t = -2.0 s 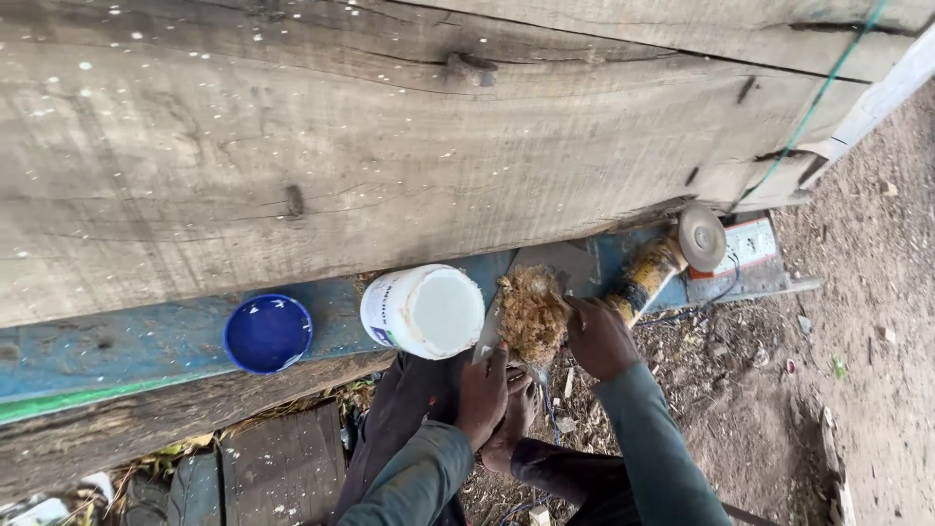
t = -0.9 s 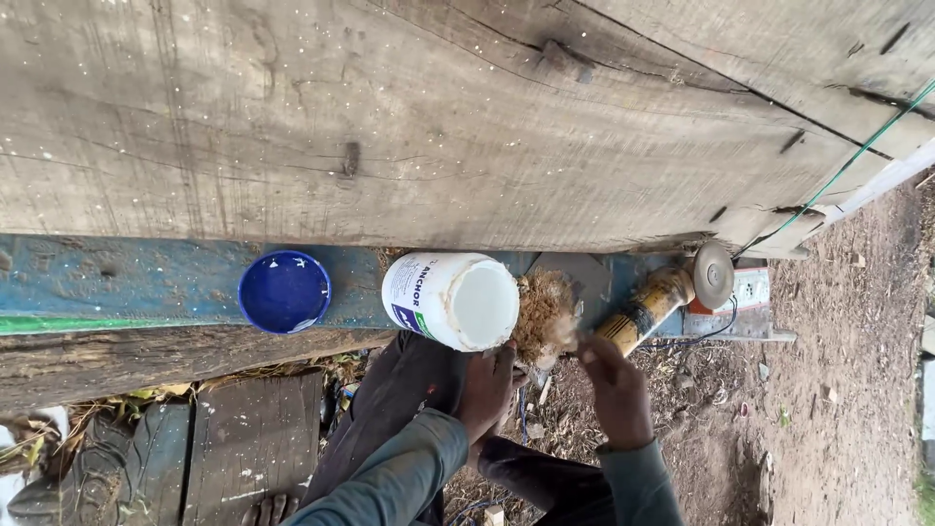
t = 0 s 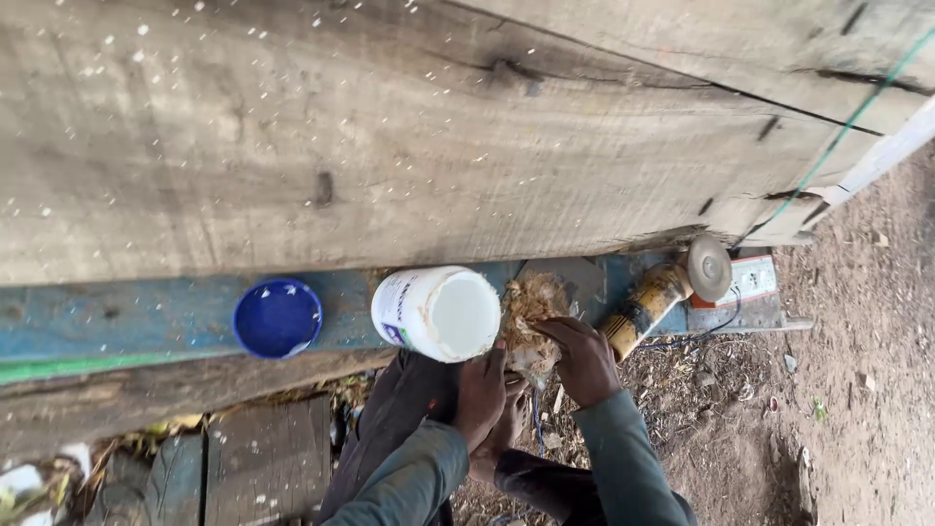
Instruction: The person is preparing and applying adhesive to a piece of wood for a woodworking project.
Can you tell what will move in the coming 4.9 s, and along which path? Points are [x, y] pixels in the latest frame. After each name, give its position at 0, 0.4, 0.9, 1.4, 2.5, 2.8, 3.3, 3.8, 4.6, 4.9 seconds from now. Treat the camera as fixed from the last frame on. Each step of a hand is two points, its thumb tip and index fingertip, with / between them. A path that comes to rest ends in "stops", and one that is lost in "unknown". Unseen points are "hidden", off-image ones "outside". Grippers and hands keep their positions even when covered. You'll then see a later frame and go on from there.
flat metal putty scraper: [536, 345] [561, 328] [543, 352] [556, 345] [541, 365] [547, 370] [596, 370] [587, 372] [585, 359] [568, 359]
left hand: [500, 344]/[510, 368] [494, 345]/[502, 369] [496, 343]/[506, 350] [488, 344]/[497, 360] [497, 344]/[506, 360] [495, 337]/[506, 349] [504, 342]/[512, 347] [499, 342]/[502, 350] [516, 353]/[520, 358] [515, 359]/[520, 368]
right hand: [570, 345]/[536, 323] [593, 337]/[567, 319] [554, 368]/[543, 331] [585, 353]/[561, 331] [547, 396]/[542, 353] [563, 427]/[545, 376] [626, 400]/[611, 380] [607, 401]/[597, 386] [586, 368]/[574, 383] [575, 361]/[565, 370]

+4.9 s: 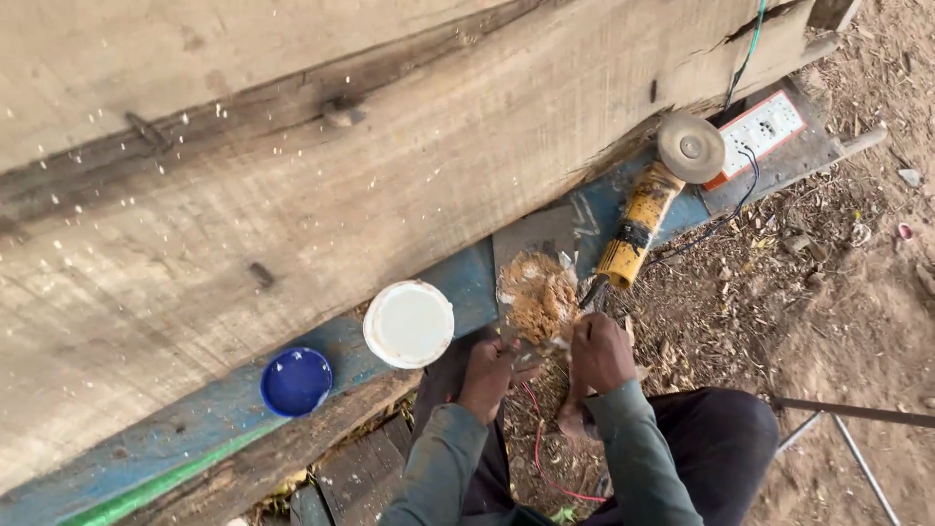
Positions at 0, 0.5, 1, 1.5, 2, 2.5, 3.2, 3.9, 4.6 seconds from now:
dark rectangular mixing plate with wood filler: [538, 281] [514, 274] [515, 273] [513, 282] [511, 284] [511, 296] [515, 285] [502, 281] [506, 292]
flat metal putty scraper: [576, 321] [546, 305] [518, 292] [525, 332] [536, 319] [491, 272] [528, 300] [523, 346] [503, 259]
left hand: [517, 342]/[529, 347] [516, 338]/[534, 341] [517, 349]/[529, 338] [510, 350]/[515, 331] [500, 345]/[509, 329] [504, 337]/[511, 349] [498, 340]/[510, 338] [490, 342]/[504, 335] [478, 326]/[490, 348]
right hand: [581, 322]/[578, 333] [560, 300]/[551, 301] [549, 331]/[521, 299] [567, 334]/[520, 306] [569, 315]/[531, 298] [525, 280]/[484, 256] [562, 299]/[520, 292] [573, 373]/[530, 346] [531, 262]/[490, 252]

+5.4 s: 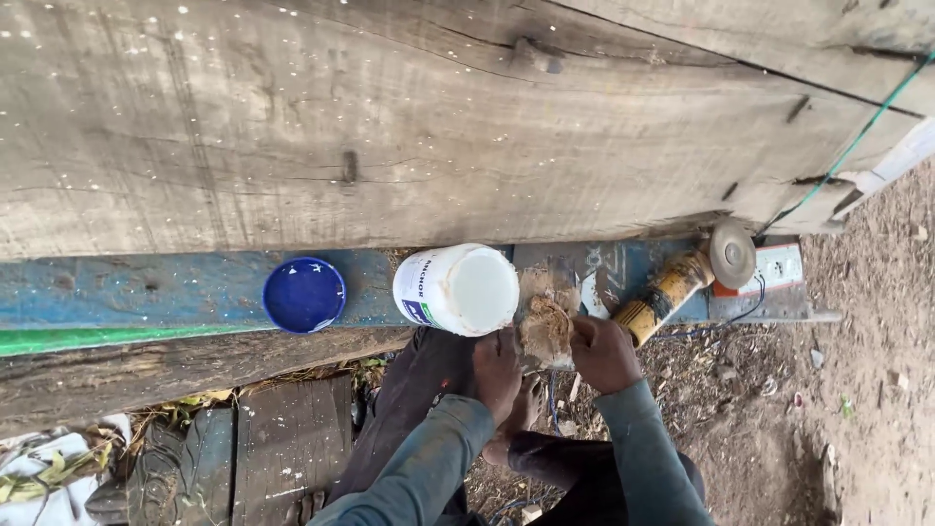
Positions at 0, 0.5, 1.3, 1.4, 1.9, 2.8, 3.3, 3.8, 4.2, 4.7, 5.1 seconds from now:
flat metal putty scraper: [562, 327] [553, 327] [551, 336] [544, 319] [547, 378] [555, 317] [563, 368] [569, 280] [567, 340] [545, 314] [538, 350]
left hand: [510, 329]/[518, 349] [506, 332]/[511, 343] [499, 328]/[505, 358] [502, 326]/[502, 361] [501, 327]/[507, 359] [501, 338]/[498, 327] [503, 331]/[495, 315] [509, 332]/[516, 337] [524, 343]/[520, 325] [510, 334]/[517, 325] [510, 335]/[519, 341]
right hand: [583, 336]/[576, 339] [585, 319]/[576, 307] [578, 347]/[553, 322] [566, 329]/[545, 302] [581, 378]/[537, 367] [566, 355]/[562, 312] [590, 397]/[568, 365] [587, 288]/[568, 262] [596, 354]/[571, 333] [580, 331]/[549, 304] [579, 360]/[541, 342]

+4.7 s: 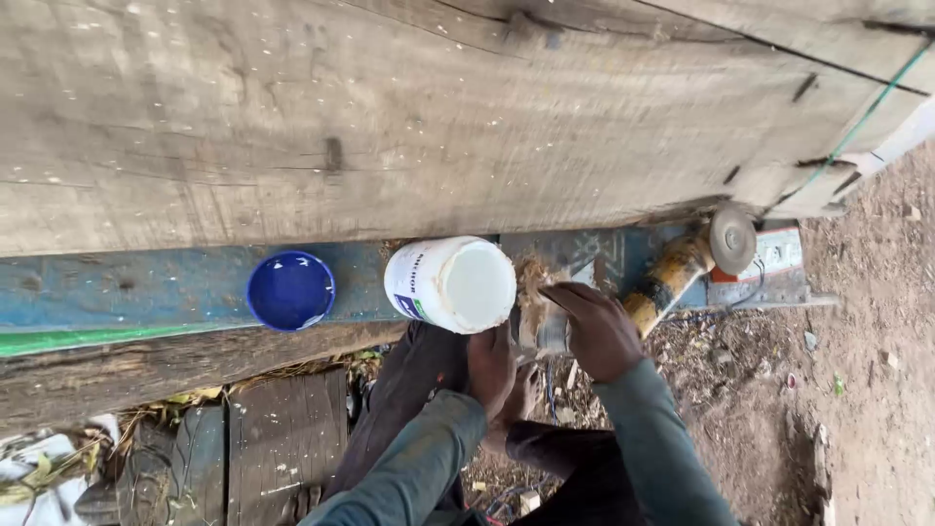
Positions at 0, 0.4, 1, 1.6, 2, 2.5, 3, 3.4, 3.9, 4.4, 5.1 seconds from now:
flat metal putty scraper: [541, 300] [533, 336] [537, 322] [549, 283] [535, 353] [539, 265] [533, 345] [570, 280] [561, 356] [544, 264] [587, 321]
left hand: [504, 319]/[510, 309] [503, 319]/[512, 325] [505, 313]/[509, 317] [501, 314]/[509, 313] [503, 314]/[511, 330] [502, 319]/[509, 317] [504, 317]/[508, 329] [504, 311]/[512, 323] [504, 310]/[507, 337] [519, 356]/[522, 351] [521, 349]/[530, 340]
right hand: [576, 317]/[545, 289] [575, 346]/[536, 328] [547, 347]/[539, 305] [579, 289]/[556, 265] [580, 354]/[546, 342] [558, 272]/[532, 255] [573, 354]/[536, 337] [598, 299]/[572, 275] [597, 381]/[569, 350] [563, 271]/[538, 244] [616, 335]/[594, 316]

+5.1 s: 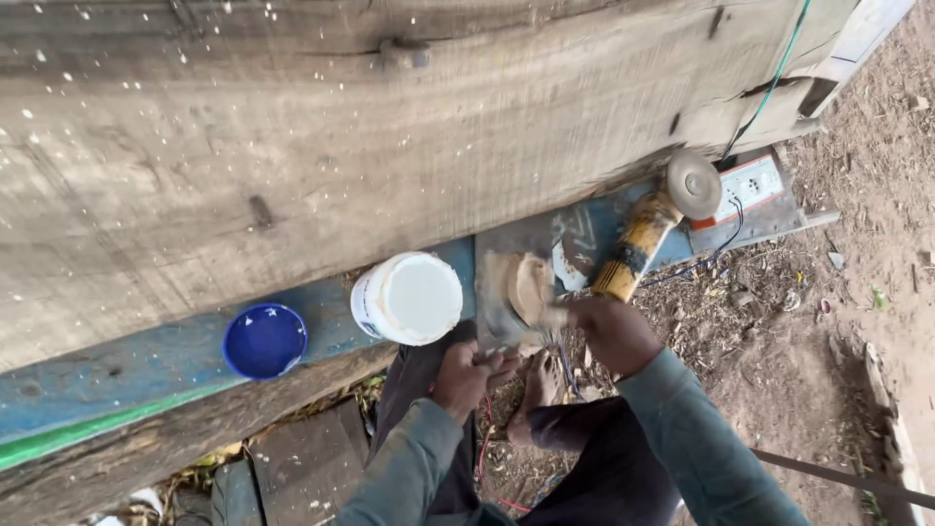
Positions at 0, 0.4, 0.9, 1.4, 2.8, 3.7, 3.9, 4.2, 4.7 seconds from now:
dark rectangular mixing plate with wood filler: [516, 285] [508, 269] [520, 284] [510, 277] [522, 280] [522, 285] [525, 272] [534, 275] [540, 276]
flat metal putty scraper: [552, 314] [526, 265] [564, 284] [530, 288] [542, 278] [509, 260] [517, 298] [549, 356] [571, 265]
left hand: [501, 354]/[510, 343] [508, 347]/[514, 345] [507, 339]/[516, 335] [479, 312]/[492, 340] [483, 315]/[494, 347] [493, 315]/[503, 344] [491, 317]/[502, 345] [495, 317]/[504, 346] [502, 310]/[507, 343]
right hand: [584, 322]/[559, 308] [532, 300]/[525, 269] [585, 300]/[563, 276] [547, 295]/[523, 280] [556, 283]/[538, 274] [530, 266]/[502, 248] [540, 304]/[506, 286] [579, 350]/[545, 340] [595, 271]/[571, 253]

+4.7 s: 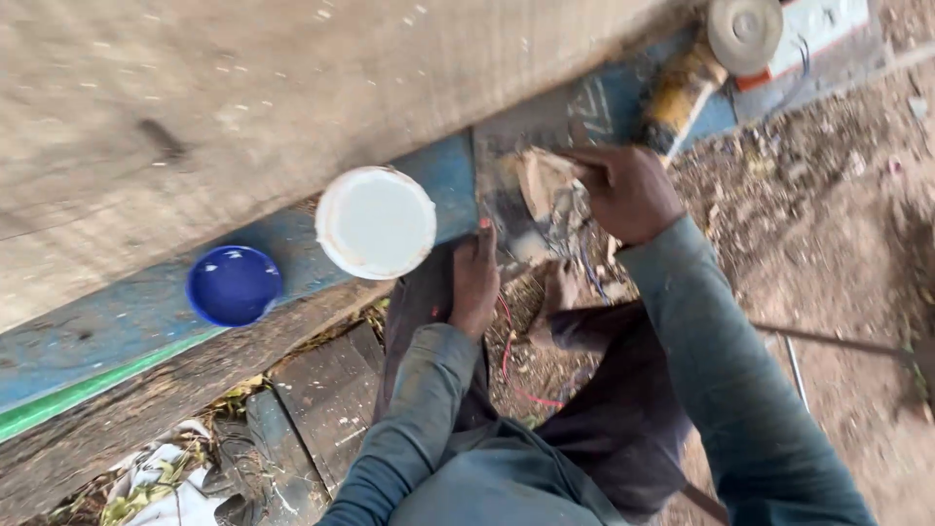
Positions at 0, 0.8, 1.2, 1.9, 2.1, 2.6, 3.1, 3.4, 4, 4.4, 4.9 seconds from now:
dark rectangular mixing plate with wood filler: [526, 183] [530, 173] [532, 173] [521, 166] [527, 172] [522, 176] [524, 178] [512, 172] [512, 176] [503, 168] [513, 182]
flat metal putty scraper: [557, 167] [572, 178] [550, 240] [552, 222] [561, 267] [542, 205] [546, 165] [519, 182] [554, 225] [515, 169] [540, 159]
left hand: [484, 225]/[491, 261] [491, 223]/[500, 255] [490, 223]/[502, 258] [485, 220]/[497, 254] [485, 221]/[501, 252] [490, 223]/[498, 260] [483, 224]/[498, 253] [477, 219]/[495, 255] [479, 215]/[496, 243] [479, 217]/[498, 242] [481, 218]/[490, 256]
right hand: [585, 172]/[557, 151] [603, 195]/[567, 167] [565, 280]/[544, 227] [579, 245]/[554, 217] [597, 278]/[564, 253] [555, 242]/[543, 204] [575, 175]/[542, 149] [551, 186]/[515, 166] [588, 225]/[564, 211] [538, 223]/[509, 180] [570, 173]/[536, 145]

